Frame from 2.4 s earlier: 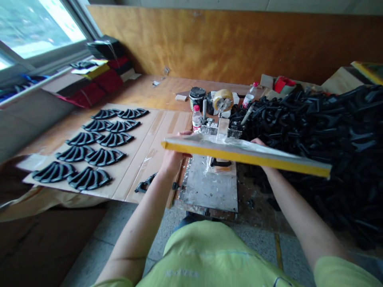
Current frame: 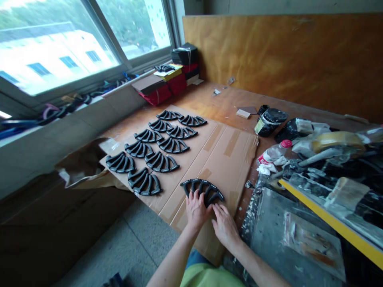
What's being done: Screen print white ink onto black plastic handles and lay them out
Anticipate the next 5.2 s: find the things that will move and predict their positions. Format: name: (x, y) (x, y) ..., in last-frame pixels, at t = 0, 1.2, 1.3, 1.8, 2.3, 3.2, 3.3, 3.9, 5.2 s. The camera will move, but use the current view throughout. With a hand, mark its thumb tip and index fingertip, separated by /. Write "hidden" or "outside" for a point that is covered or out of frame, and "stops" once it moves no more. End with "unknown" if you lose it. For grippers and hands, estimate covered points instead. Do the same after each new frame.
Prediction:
yellow-edged screen printing frame: (335, 214) (335, 214) (335, 214) (335, 214) (335, 214) outside (327, 254) (315, 276) hidden
small ink squeegee: (346, 195) (346, 195) (346, 195) (346, 195) (346, 195) (346, 195) (346, 195) (323, 247) (376, 212)
fan-shaped bunch of black plastic handles: (203, 190) (215, 125) stops
black plastic handle: hidden hidden hidden hidden outside (324, 251) hidden hidden (312, 241)
left hand: (210, 205)/(204, 194) (222, 132)/(217, 124) (222, 140)/(218, 132) (216, 165)/(212, 158) (212, 207)/(204, 198) (340, 239)/(324, 217) (318, 248)/(305, 230) (273, 244)/(261, 221) (331, 270)/(313, 257)
right hand: (216, 218)/(213, 204) (211, 199)/(207, 190) (210, 200)/(209, 188) (298, 246)/(286, 236) outside (354, 265)/(344, 248) outside (333, 253)/(322, 251) (318, 265)/(315, 258)

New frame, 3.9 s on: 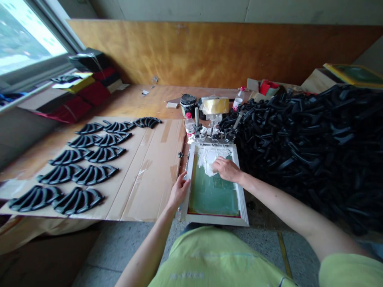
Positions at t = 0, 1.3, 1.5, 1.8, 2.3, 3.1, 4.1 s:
yellow-edged screen printing frame: (214, 183) (234, 153) (234, 153) (234, 153) (234, 153) (226, 180) (215, 185)
small ink squeegee: (213, 166) (217, 133) (217, 133) (217, 133) (217, 133) (217, 133) (212, 170)
black plastic handle: hidden (211, 166) (177, 179) (163, 184) hidden hidden (164, 188)
black plastic handle: hidden hidden hidden (269, 166) (220, 166) hidden hidden
left hand: (190, 180)/(187, 173) (202, 170)/(206, 173) (180, 180)/(182, 187) (167, 187)/(163, 192) (175, 157)/(177, 160) (175, 163)/(184, 160) (190, 182)/(187, 175)
right hand: (219, 166)/(215, 169) (215, 177)/(214, 174) (239, 179)/(233, 177) (268, 170)/(266, 165) (220, 168)/(218, 163) unknown

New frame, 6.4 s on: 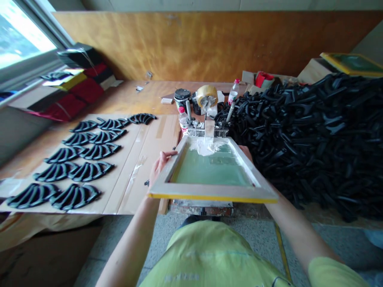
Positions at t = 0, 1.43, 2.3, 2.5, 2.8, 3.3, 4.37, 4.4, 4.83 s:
yellow-edged screen printing frame: (211, 168) (208, 168) (211, 138) (211, 138) (211, 138) (211, 168) (207, 175) (208, 175) (221, 149)
small ink squeegee: (209, 128) (209, 128) (209, 128) (209, 128) (209, 128) (209, 128) (206, 161) (204, 157) (207, 124)
black plastic handle: hidden hidden hidden (253, 170) (220, 158) hidden hidden hidden (206, 161)
left hand: (166, 154)/(176, 155) (170, 154)/(178, 155) (147, 189)/(151, 198) (149, 189)/(149, 199) (158, 163)/(160, 168) (166, 151)/(177, 153) (183, 173)/(180, 167) (183, 173)/(180, 166) (164, 138)/(174, 138)
right hand: (235, 147)/(230, 145) (227, 128)/(226, 121) (245, 163)/(246, 162) (252, 166)/(253, 163) (228, 162)/(223, 158) (233, 147)/(229, 145) (209, 162)/(205, 162) (208, 161)/(204, 159) (236, 134)/(234, 134)

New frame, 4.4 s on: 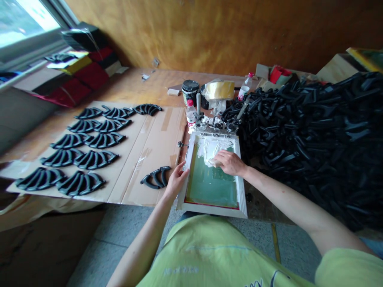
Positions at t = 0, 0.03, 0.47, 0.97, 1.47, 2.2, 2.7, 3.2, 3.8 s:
yellow-edged screen printing frame: (213, 174) (214, 174) (233, 149) (225, 140) (225, 140) (235, 133) (213, 173) (214, 173) (218, 170)
small ink squeegee: (214, 160) (212, 155) (217, 121) (217, 121) (217, 121) (216, 130) (215, 135) (214, 157) (217, 122)
black plastic handle: hidden hidden (217, 161) (193, 174) (141, 187) (141, 191) stops
left hand: (189, 170)/(186, 163) (189, 169)/(186, 162) (174, 134)/(183, 134) (194, 176)/(199, 180) (148, 187)/(152, 195) (166, 128)/(183, 130) (189, 171)/(185, 162) (189, 172)/(187, 166) (174, 152)/(185, 152)
right hand: (216, 161)/(212, 161) (215, 159)/(211, 157) (246, 133)/(244, 133) (209, 180)/(204, 179) (249, 167)/(242, 166) (223, 160)/(219, 154) (217, 140)/(215, 133) (220, 160)/(216, 161) (234, 129)/(233, 120)

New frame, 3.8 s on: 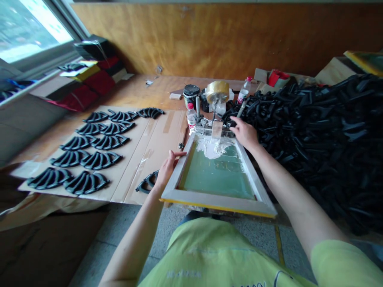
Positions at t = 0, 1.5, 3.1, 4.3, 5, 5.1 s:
yellow-edged screen printing frame: (217, 170) (209, 135) (209, 135) (209, 135) (225, 145) (218, 166)
fan-shaped bunch of black plastic handles: hidden (141, 179) (140, 117) (145, 121) stops
black plastic handle: hidden hidden hidden (253, 160) (216, 160) hidden
left hand: (174, 151)/(185, 152) (139, 185)/(140, 187) (152, 125)/(146, 124) (165, 168)/(162, 165) (171, 130)/(185, 133) (176, 148)/(186, 150)
right hand: (232, 131)/(232, 122) (158, 182)/(161, 176) unknown

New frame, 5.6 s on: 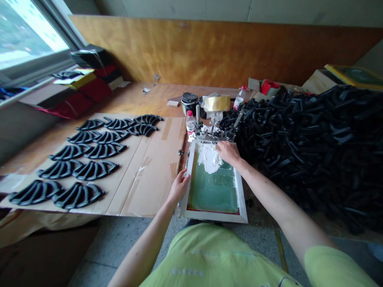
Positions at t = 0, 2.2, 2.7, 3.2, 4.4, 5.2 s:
yellow-edged screen printing frame: (214, 181) (214, 143) (221, 150) (212, 181) hidden (202, 144)
small ink squeegee: (218, 147) (218, 130) (218, 130) (215, 144) (220, 133) (220, 133)
black plastic handle: hidden (252, 176) (214, 166) hidden hidden (154, 190)
left hand: (190, 174)/(188, 170) (170, 181)/(165, 189) (176, 136)/(188, 140) (190, 176)/(186, 168) unknown
right hand: (218, 150)/(217, 149) (254, 179)/(252, 177) (222, 170)/(217, 166) (217, 148)/(215, 141) (240, 142)/(239, 139) (263, 180)/(260, 173)

